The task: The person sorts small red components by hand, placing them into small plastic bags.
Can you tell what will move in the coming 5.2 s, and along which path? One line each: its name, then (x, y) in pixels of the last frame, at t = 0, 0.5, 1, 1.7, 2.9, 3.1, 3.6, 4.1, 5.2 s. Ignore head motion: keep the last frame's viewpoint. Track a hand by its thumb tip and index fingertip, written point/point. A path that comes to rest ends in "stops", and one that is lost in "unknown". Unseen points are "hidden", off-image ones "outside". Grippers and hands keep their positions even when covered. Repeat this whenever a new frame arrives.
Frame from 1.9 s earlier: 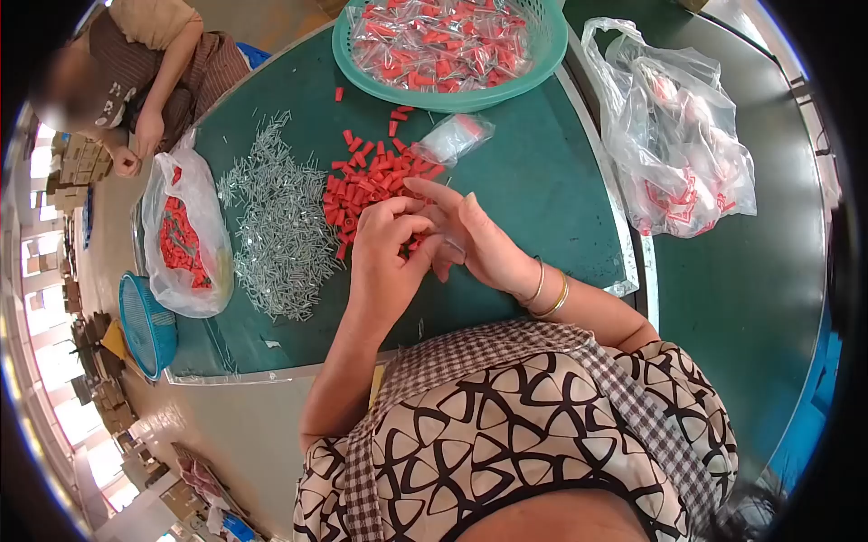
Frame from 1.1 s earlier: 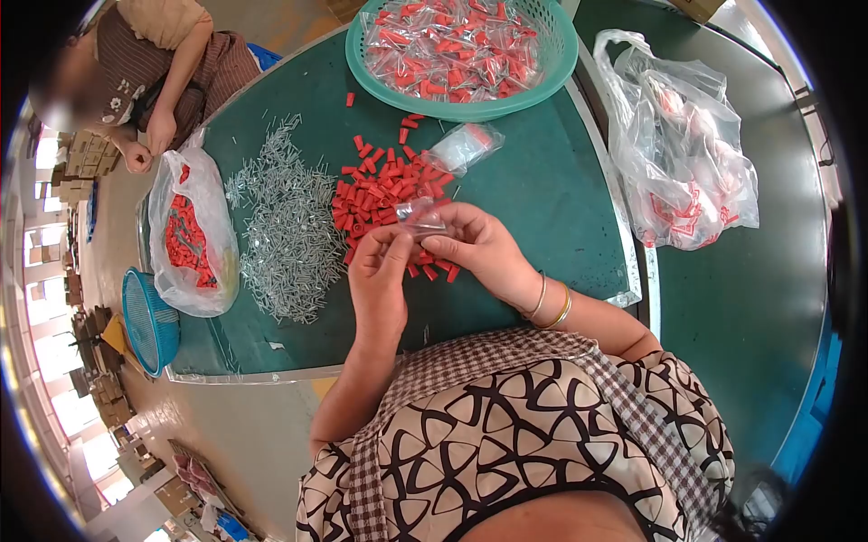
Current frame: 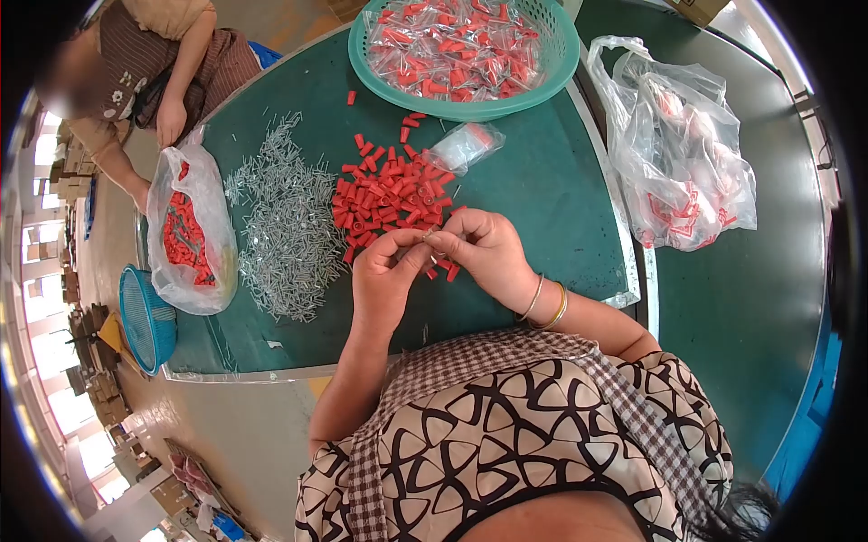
small clear zip bag: (430, 247) (419, 246) (420, 247) (425, 253) (427, 266) (433, 259) (421, 251) stops
left hand: (425, 245)/(427, 234) (405, 240)/(410, 232) (406, 241)/(409, 236) (416, 242)/(417, 231) (419, 249)/(428, 235) (428, 255)/(430, 228) (417, 254)/(415, 228) (420, 250)/(416, 227) (401, 249)/(398, 248)
right hand: (429, 236)/(435, 245) (429, 237)/(420, 246) (429, 238)/(423, 239) (429, 248)/(423, 243) (428, 251)/(447, 256) (430, 244)/(448, 255) (429, 242)/(420, 251) (427, 241)/(431, 250) (435, 253)/(442, 246)

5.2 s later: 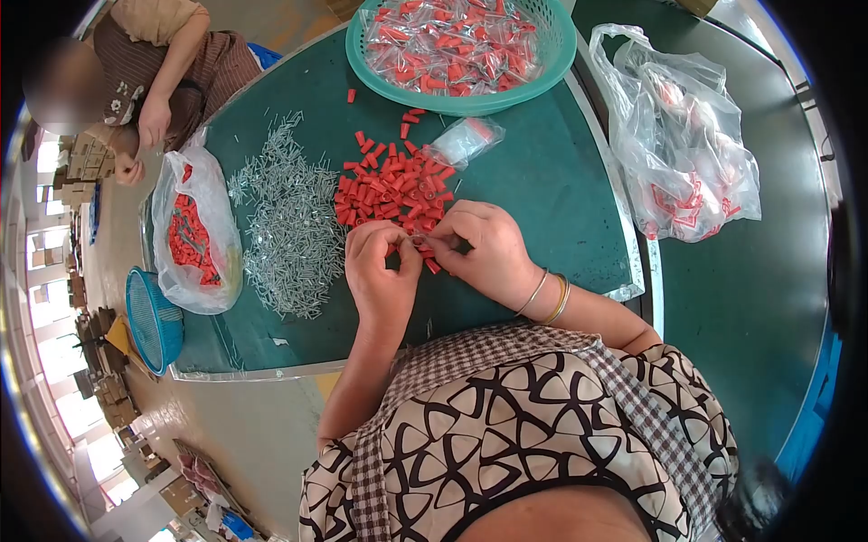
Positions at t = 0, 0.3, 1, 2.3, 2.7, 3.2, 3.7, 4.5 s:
small clear zip bag: (419, 243) (427, 242) (414, 258) (430, 264) (430, 263) (423, 252) (421, 265) (428, 262)
left hand: (403, 243)/(401, 242) (416, 243)/(415, 236) (409, 254)/(407, 251) (423, 271)/(426, 257) (426, 276)/(424, 264) (415, 272)/(410, 263) (412, 278)/(421, 267) (338, 258)/(325, 238)
right hand: (437, 246)/(444, 239) (439, 242)/(446, 239) (428, 275)/(400, 236) (418, 289)/(406, 238) (425, 250)/(418, 259) (422, 261)/(416, 234) (425, 289)/(411, 249) (424, 289)/(419, 249)

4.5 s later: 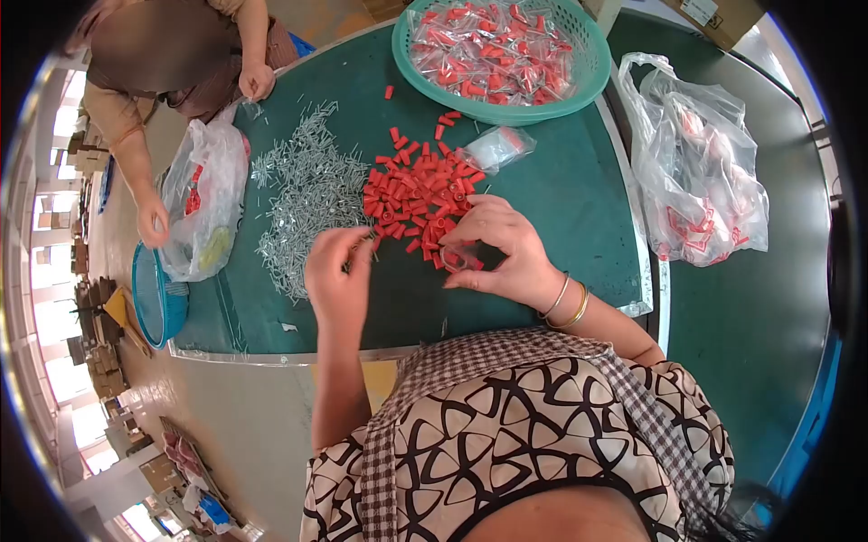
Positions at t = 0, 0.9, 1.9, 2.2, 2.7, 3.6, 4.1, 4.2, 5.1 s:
small clear zip bag: (458, 257) (452, 257) (454, 254) (454, 255) (451, 253) (466, 257) (458, 242) stops
pinch of metal screws: hidden hidden (382, 226) (346, 214) (430, 250) hidden hidden hidden hidden
left hand: (364, 247)/(354, 226) (333, 228)/(329, 219) (376, 227)/(380, 222) (347, 221)/(346, 220) (430, 259)/(427, 245) (463, 270)/(452, 255) (404, 217)/(397, 206) (414, 214)/(404, 199) (399, 212)/(403, 201)
right hand: (451, 284)/(452, 244) (446, 280)/(445, 247) (445, 279)/(444, 244) (445, 279)/(444, 244) (445, 283)/(445, 246) (455, 267)/(452, 237) (450, 265)/(452, 229) (452, 262)/(454, 229) (454, 259)/(454, 226)

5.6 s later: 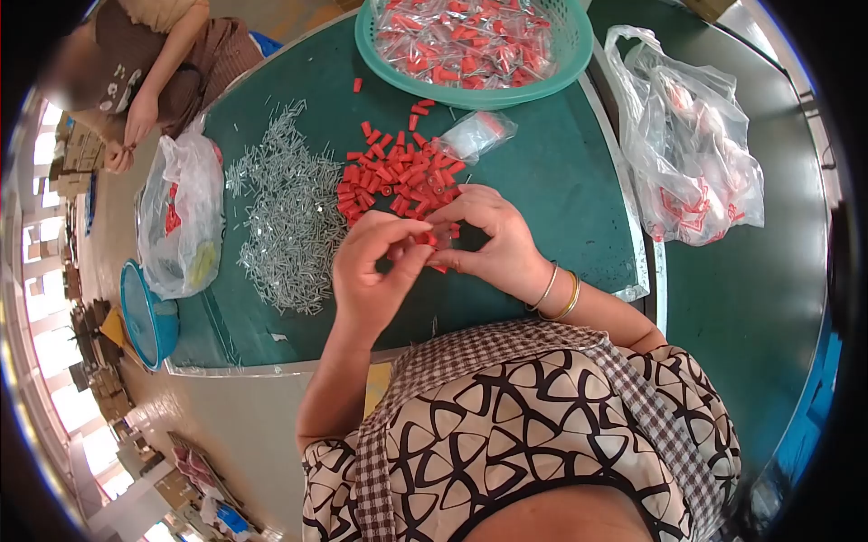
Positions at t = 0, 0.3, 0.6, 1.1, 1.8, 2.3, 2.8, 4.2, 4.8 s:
small clear zip bag: (442, 237) (440, 235) (441, 234) (441, 233) (440, 250) (406, 237) (425, 244) stops
left hand: (423, 244)/(421, 225) (384, 221)/(379, 202) (386, 194)/(382, 179) (431, 242)/(427, 218) (453, 252)/(443, 242) (388, 245)/(383, 241) (412, 253)/(416, 230) (416, 253)/(415, 244) (416, 253)/(418, 244)
right hand: (432, 262)/(434, 227) (433, 262)/(434, 224) (435, 257)/(437, 220) (434, 251)/(438, 220) (445, 250)/(433, 226) (436, 261)/(436, 209) (434, 257)/(434, 234) (439, 255)/(441, 245) (440, 250)/(442, 244)

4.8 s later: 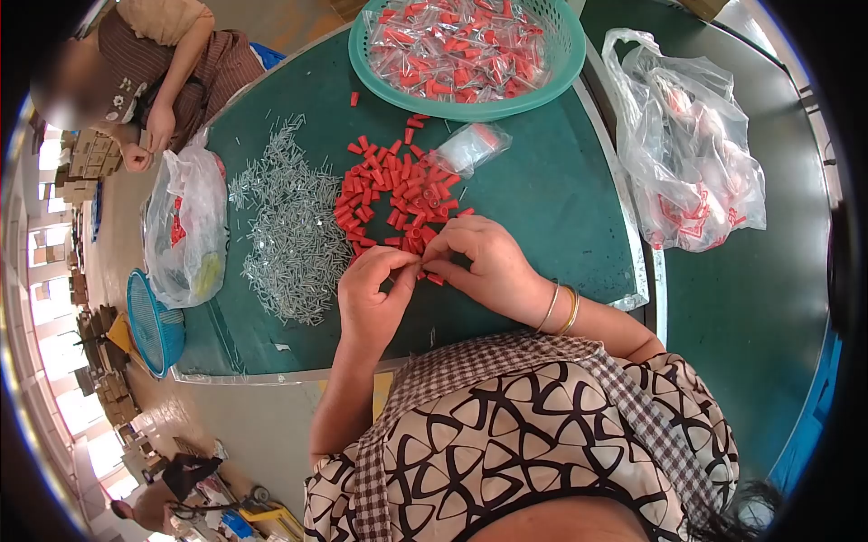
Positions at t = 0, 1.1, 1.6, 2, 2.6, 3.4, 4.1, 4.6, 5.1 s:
small clear zip bag: (419, 257) (416, 254) (434, 224) (440, 180) (437, 105) hidden hidden hidden hidden
clear packet of zip bags: (471, 148) (471, 148) (471, 148) (471, 148) (471, 148) (471, 148) (495, 183) (477, 235) (479, 217)
left hand: (411, 267)/(413, 258) (401, 262)/(396, 259) (405, 212)/(413, 209) (400, 164)/(408, 161) (391, 108)/(390, 96) (443, 179)/(444, 150) (483, 231)/(483, 215) (467, 224)/(466, 189) (455, 191)/(444, 159)
right hand: (434, 264)/(436, 258) (434, 259)/(439, 256) (430, 257)/(419, 233) (439, 236)/(429, 232) (436, 245)/(426, 244) (455, 220)/(445, 213) (490, 186)/(478, 154) (469, 236)/(463, 171) (483, 205)/(466, 189)

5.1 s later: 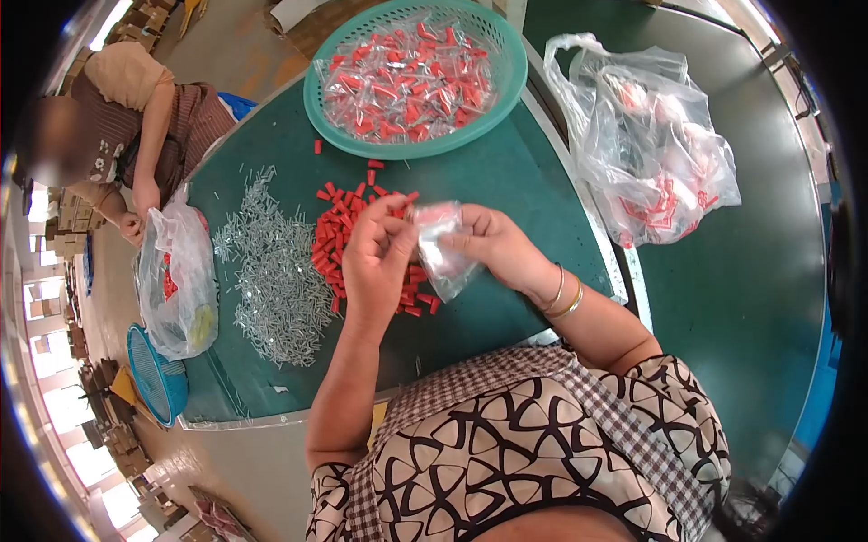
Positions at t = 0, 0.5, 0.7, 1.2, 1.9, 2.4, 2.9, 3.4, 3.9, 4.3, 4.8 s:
clear packet of zip bags: (443, 248) (455, 210) (448, 222) (444, 215) (444, 222) (443, 224) (432, 225) (433, 238) (431, 239) (449, 227) (472, 185)
stack of small zip bags: hidden hidden hidden hidden hidden hidden hidden hidden hidden (417, 234) (364, 242)
left hand: (414, 229)/(401, 200) (428, 247)/(400, 207) (404, 227)/(382, 198) (417, 243)/(411, 231) (402, 232)/(386, 206) (405, 237)/(384, 211) (400, 252)/(395, 237) (417, 252)/(409, 240) (421, 249)/(415, 233) (405, 244)/(396, 234) (346, 255)/(341, 248)
right hand: (442, 238)/(425, 224) (459, 209)/(447, 199) (457, 213)/(446, 207) (459, 207)/(444, 203) (453, 219)/(443, 205) (450, 223)/(440, 208) (447, 226)/(434, 210) (439, 244)/(443, 240) (439, 233)/(425, 235) (468, 196)/(446, 211) (481, 180)/(503, 142)

